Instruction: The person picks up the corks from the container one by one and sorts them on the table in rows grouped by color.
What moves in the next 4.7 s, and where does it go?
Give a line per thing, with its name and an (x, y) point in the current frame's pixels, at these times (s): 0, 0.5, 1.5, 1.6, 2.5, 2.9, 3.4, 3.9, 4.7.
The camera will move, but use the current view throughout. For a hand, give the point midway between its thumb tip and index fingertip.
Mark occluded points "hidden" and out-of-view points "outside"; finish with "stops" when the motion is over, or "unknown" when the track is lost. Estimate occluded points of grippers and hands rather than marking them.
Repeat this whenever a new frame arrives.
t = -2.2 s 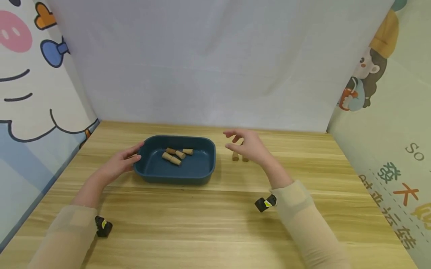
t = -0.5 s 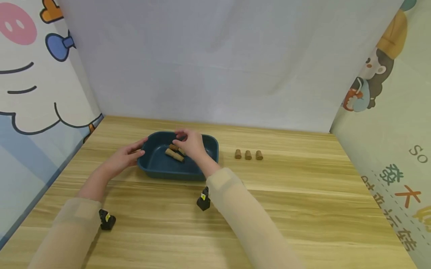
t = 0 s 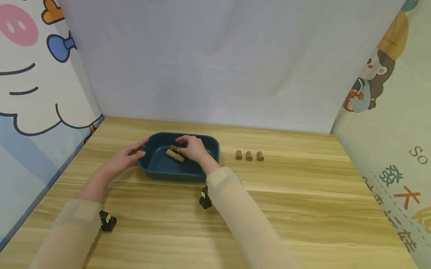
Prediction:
dark brown cork: (173, 148) (173, 148) hidden hidden (180, 154) (181, 150) (189, 142) (200, 136) (220, 134)
right hand: (176, 144) (177, 146) (167, 149) (168, 150) (176, 152) (179, 148) (186, 141) (195, 136) (215, 135)

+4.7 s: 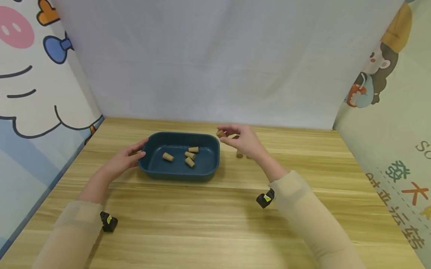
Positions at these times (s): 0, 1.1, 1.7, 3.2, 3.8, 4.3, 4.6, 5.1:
dark brown cork: (220, 134) (258, 135) (276, 136) (275, 151) (272, 153) stops
right hand: (215, 134) (252, 136) (267, 136) (270, 150) (266, 151) stops

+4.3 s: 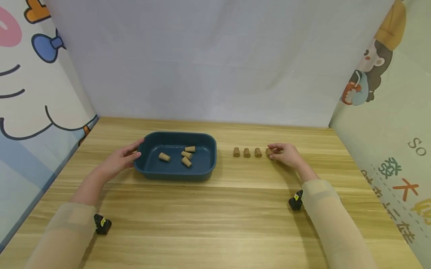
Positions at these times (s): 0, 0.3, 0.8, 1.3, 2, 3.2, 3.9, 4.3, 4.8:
right hand: (263, 150) (263, 150) (264, 150) (264, 150) (265, 148) (243, 140) (214, 141) (198, 147) (187, 155)

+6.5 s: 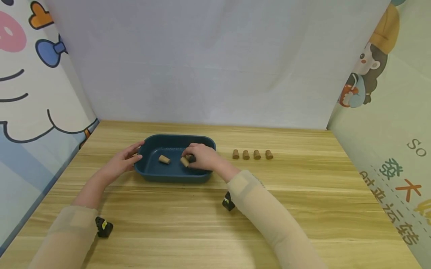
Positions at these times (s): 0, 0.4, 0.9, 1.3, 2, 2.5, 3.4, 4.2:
light tan cork: (185, 161) (188, 155) (197, 149) (204, 147) (225, 144) (232, 151) (238, 161) (237, 167)
right hand: (185, 160) (188, 154) (196, 149) (203, 147) (223, 144) (227, 145) (232, 158) (232, 166)

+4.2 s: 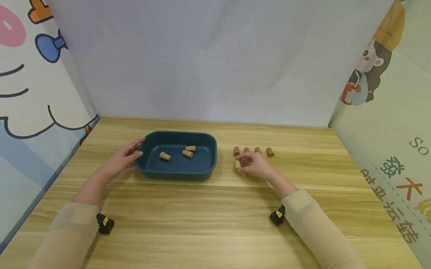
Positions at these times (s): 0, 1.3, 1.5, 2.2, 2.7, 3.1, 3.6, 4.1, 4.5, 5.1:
right hand: (233, 163) (233, 163) (232, 164) (233, 164) (233, 163) (233, 160) (219, 154) (197, 151) (182, 148) (168, 149)

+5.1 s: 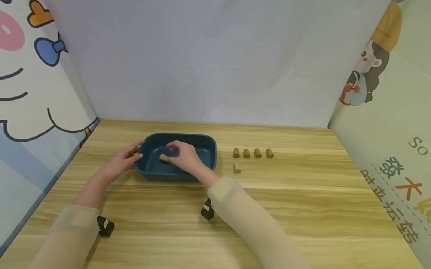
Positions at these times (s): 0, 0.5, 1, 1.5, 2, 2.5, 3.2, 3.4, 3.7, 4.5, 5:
light tan cork: (164, 158) (164, 158) (164, 158) (164, 159) (164, 157) (169, 156) (190, 146) (201, 147) (214, 145) (237, 150) (243, 155)
right hand: (167, 151) (166, 154) (166, 156) (168, 159) (168, 156) (173, 154) (191, 142) (199, 141) (211, 139) (232, 148) (238, 155)

